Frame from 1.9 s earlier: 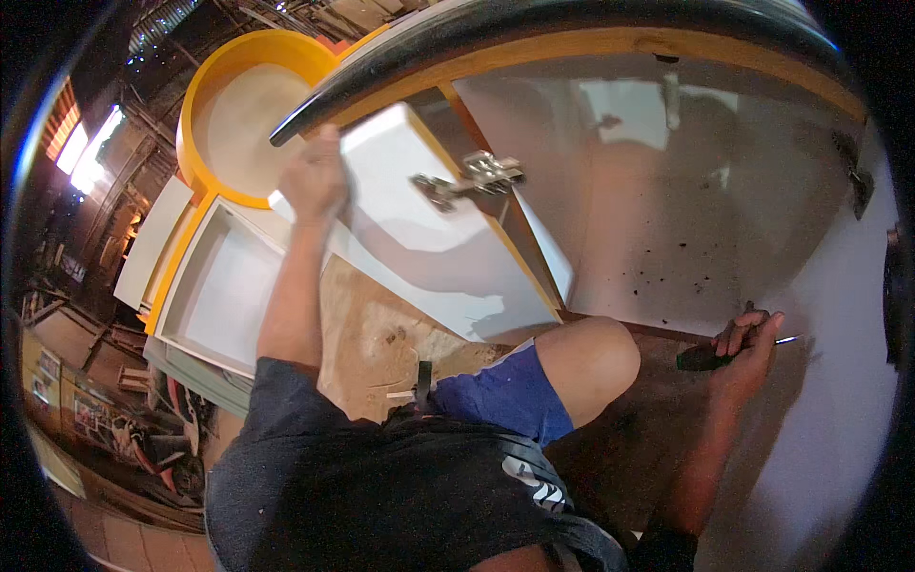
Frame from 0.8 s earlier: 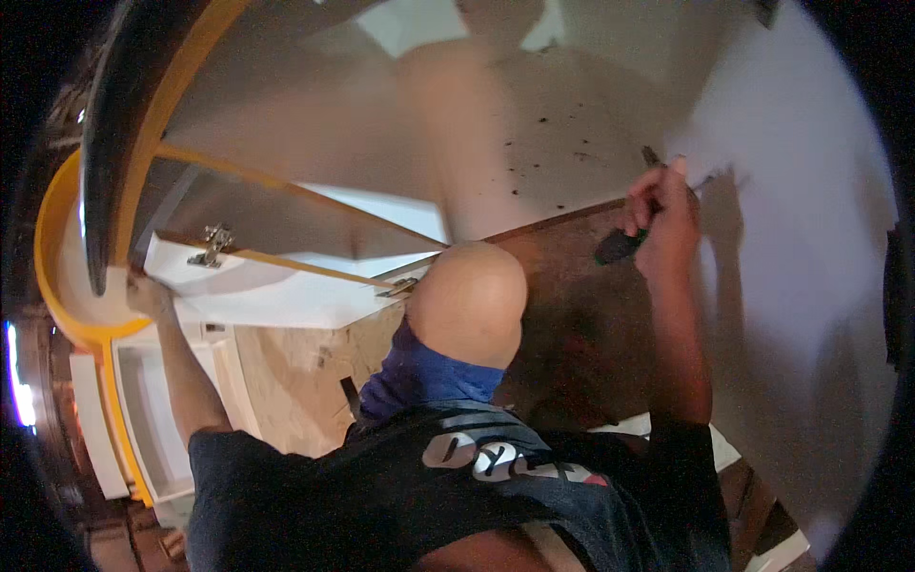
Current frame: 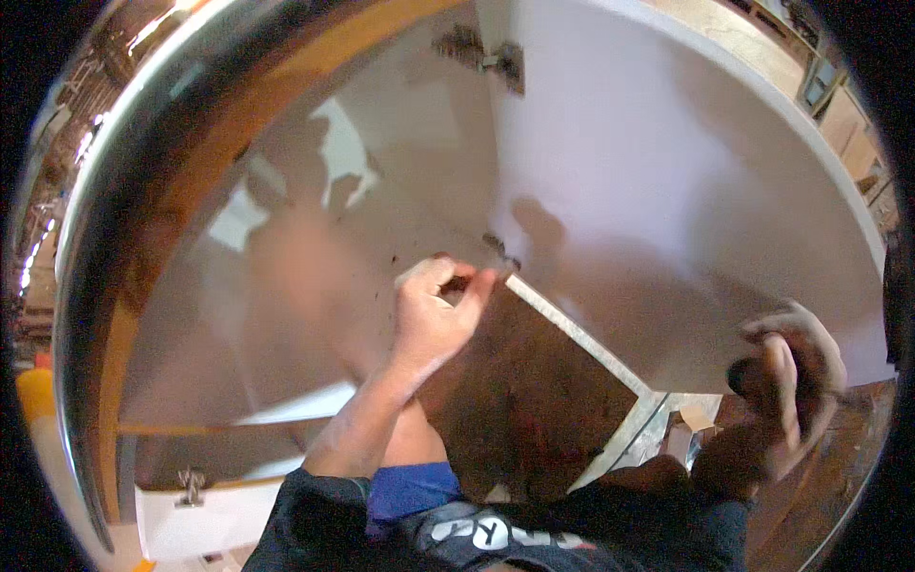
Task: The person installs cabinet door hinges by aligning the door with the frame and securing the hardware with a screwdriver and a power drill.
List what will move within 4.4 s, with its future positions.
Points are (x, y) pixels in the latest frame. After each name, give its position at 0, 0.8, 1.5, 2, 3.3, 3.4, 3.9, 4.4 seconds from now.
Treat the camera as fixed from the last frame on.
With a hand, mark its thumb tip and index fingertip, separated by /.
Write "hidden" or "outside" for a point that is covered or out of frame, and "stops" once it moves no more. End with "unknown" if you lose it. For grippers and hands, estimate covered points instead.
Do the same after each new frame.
green-handled screwdriver: (758, 375) (849, 427) (854, 464) outside hidden hidden (828, 496) (797, 496)
large wood-veneer cabinet door with white inside: (672, 200) (708, 237) (752, 212) (737, 237) (760, 242) (766, 239) (736, 257) (699, 297)
left hand: (484, 275)/(470, 281) outside unknown
right hand: (770, 343)/(765, 317) (872, 355)/(858, 354) (857, 394)/(839, 409) (769, 556)/(757, 553) (748, 571)/(734, 563) (749, 571)/(734, 563) (853, 402)/(834, 412) (857, 414)/(828, 411)

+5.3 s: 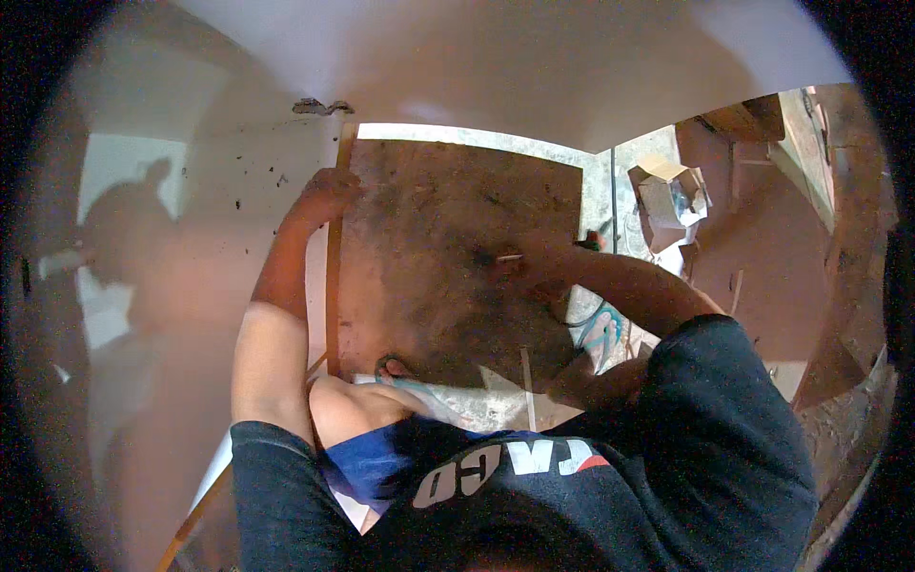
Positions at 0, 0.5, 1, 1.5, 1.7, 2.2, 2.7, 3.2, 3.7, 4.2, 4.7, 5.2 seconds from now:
green-handled screwdriver: (540, 263) (553, 228) (313, 186) (321, 171) (319, 174) (310, 175) (322, 164) (305, 171) (301, 173) (328, 147) (312, 168) (88, 149)
orange-red power drill: (540, 282) (634, 257) stops
left hand: (357, 186)/(349, 188) (403, 239)/(390, 242) (328, 201)/(327, 200) (335, 185)/(331, 189) (335, 185)/(332, 188) (297, 170)/(317, 177) (320, 171)/(323, 178) (311, 172)/(301, 173) (311, 171)/(310, 180) (326, 151)/(328, 161) (318, 168)/(312, 178) (94, 151)/(112, 195)
right hand: (508, 286)/(504, 252) (512, 210)/(518, 198) (316, 128)/(319, 132) (324, 120)/(324, 111) (324, 121)/(324, 113) (328, 120)/(327, 120) (321, 112)/(318, 112) (316, 116)/(314, 120) (315, 118)/(309, 117) (335, 107)/(329, 98) (363, 137)/(373, 137) unknown

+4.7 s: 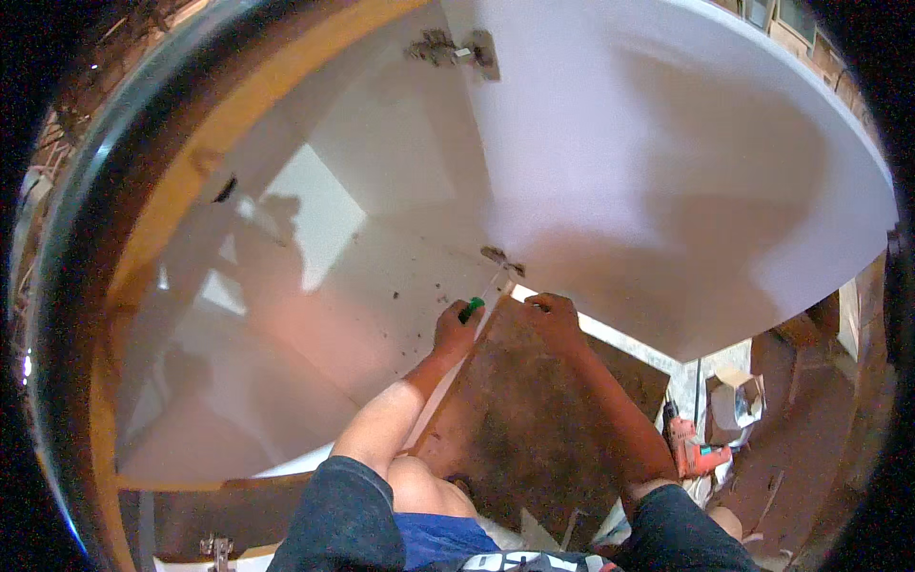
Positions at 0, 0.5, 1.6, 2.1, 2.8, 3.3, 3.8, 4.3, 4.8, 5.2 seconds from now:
green-handled screwdriver: (475, 305) (379, 185) (385, 147) (377, 137) (395, 128) (395, 309) (266, 398) hidden hidden hidden
large wood-veneer cabinet door with white inside: (672, 179) (672, 179) (672, 179) (672, 179) (672, 179) (683, 194) (727, 280) (676, 486) (576, 414) (500, 361)
left hand: (481, 307)/(470, 312) (385, 192)/(377, 231) (391, 152)/(389, 183) (354, 125)/(382, 150) (392, 161)/(382, 118) (416, 331)/(403, 322) (311, 428)/(281, 355) unknown
right hand: (526, 300)/(529, 302) (411, 107)/(404, 115) (432, 75)/(428, 76) (433, 69)/(436, 71) (450, 95)/(439, 91) unknown

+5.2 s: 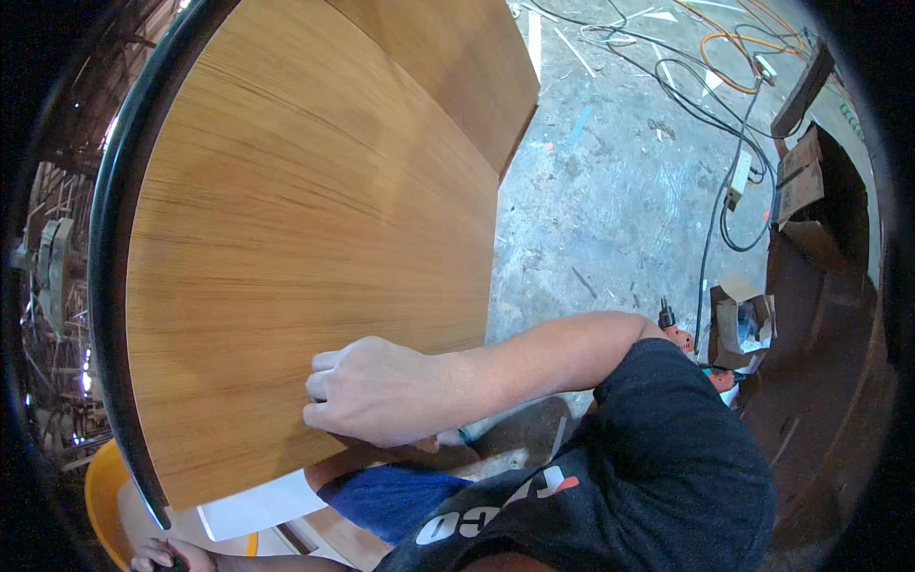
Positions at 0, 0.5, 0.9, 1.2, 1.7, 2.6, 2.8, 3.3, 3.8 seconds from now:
green-handled screwdriver: (172, 565) (222, 558) (257, 412) (327, 153) (678, 65) (670, 65) (691, 67) (690, 65) (667, 62)
large wood-veneer cabinet door with white inside: (307, 250) (290, 271) (290, 271) (290, 271) (290, 271) (331, 234) (260, 262) stops
right hand: (345, 429)/(340, 413) (314, 471)/(285, 430) (292, 446)/(247, 387) (334, 173)/(307, 144) (697, 33)/(680, 43) (666, 42)/(662, 41) (681, 52)/(680, 52) (680, 54)/(680, 51) (653, 50)/(653, 48)

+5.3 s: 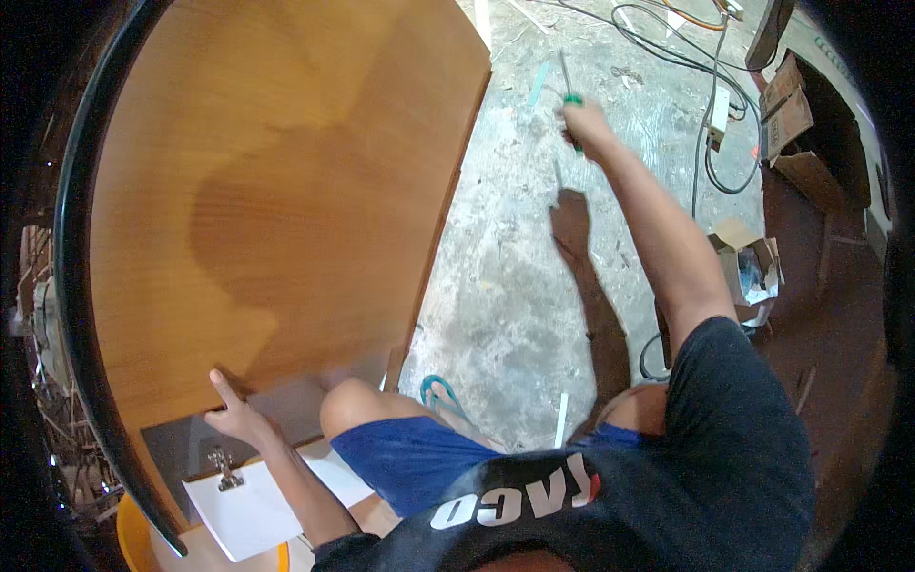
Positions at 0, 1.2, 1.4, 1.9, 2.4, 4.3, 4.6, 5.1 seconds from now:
green-handled screwdriver: (573, 109) (591, 179) (597, 166) (594, 172) (584, 107) hidden hidden hidden
large wood-veneer cabinet door with white inside: (257, 243) (242, 264) (249, 259) (237, 267) (227, 262) (343, 73) (351, 25) (330, 13)
left hand: (211, 373)/(209, 382) (213, 403)/(213, 412) (203, 403)/(211, 411) (219, 394)/(215, 402) (236, 391)/(208, 409) (718, 349)/(751, 290) (674, 285)/(690, 198) (492, 222)/(466, 163)
right hand: (557, 113)/(560, 115) (594, 185)/(596, 167) (599, 175)/(603, 156) (595, 177)/(599, 162) (580, 113)/(589, 99) unknown

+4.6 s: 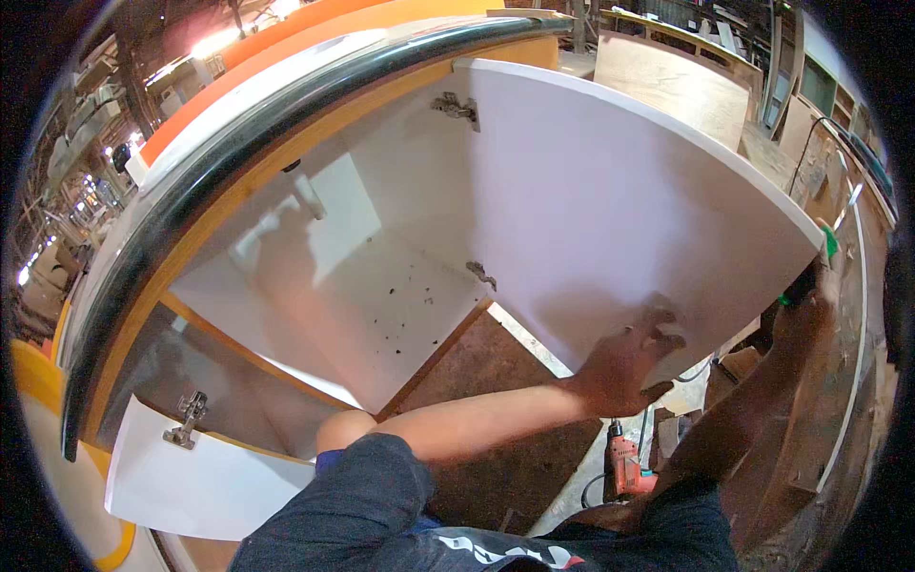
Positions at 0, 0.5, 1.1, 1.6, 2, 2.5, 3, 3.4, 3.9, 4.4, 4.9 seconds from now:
green-handled screwdriver: (821, 250) (832, 262) (825, 247) (816, 247) (848, 281) (459, 245) (401, 152) (403, 152) (402, 149) (397, 133) (389, 132)
large wood-veneer cabinet door with white inside: (629, 222) (602, 197) (600, 185) (593, 188) (597, 184) (597, 184) (597, 184) (597, 184) (597, 184) (597, 187) (601, 191)
left hand: (664, 385)/(683, 338) (567, 337)/(570, 297) (506, 341)/(499, 315) (496, 343)/(491, 322) (508, 335)/(501, 310) (466, 266)/(451, 227) (407, 171)/(391, 146) (408, 171)/(394, 143) (400, 168)/(390, 141) (398, 144)/(388, 126) (394, 140)/(375, 130)
right hand: (815, 250)/(811, 225) (836, 232)/(838, 223) (824, 219)/(824, 212) (816, 214)/(818, 210) (856, 248)/(859, 246) (462, 218)/(457, 232) (437, 113)/(433, 111) (441, 117)/(436, 112) (443, 113)/(439, 107) (671, 110)/(691, 82) (705, 155)/(715, 119)

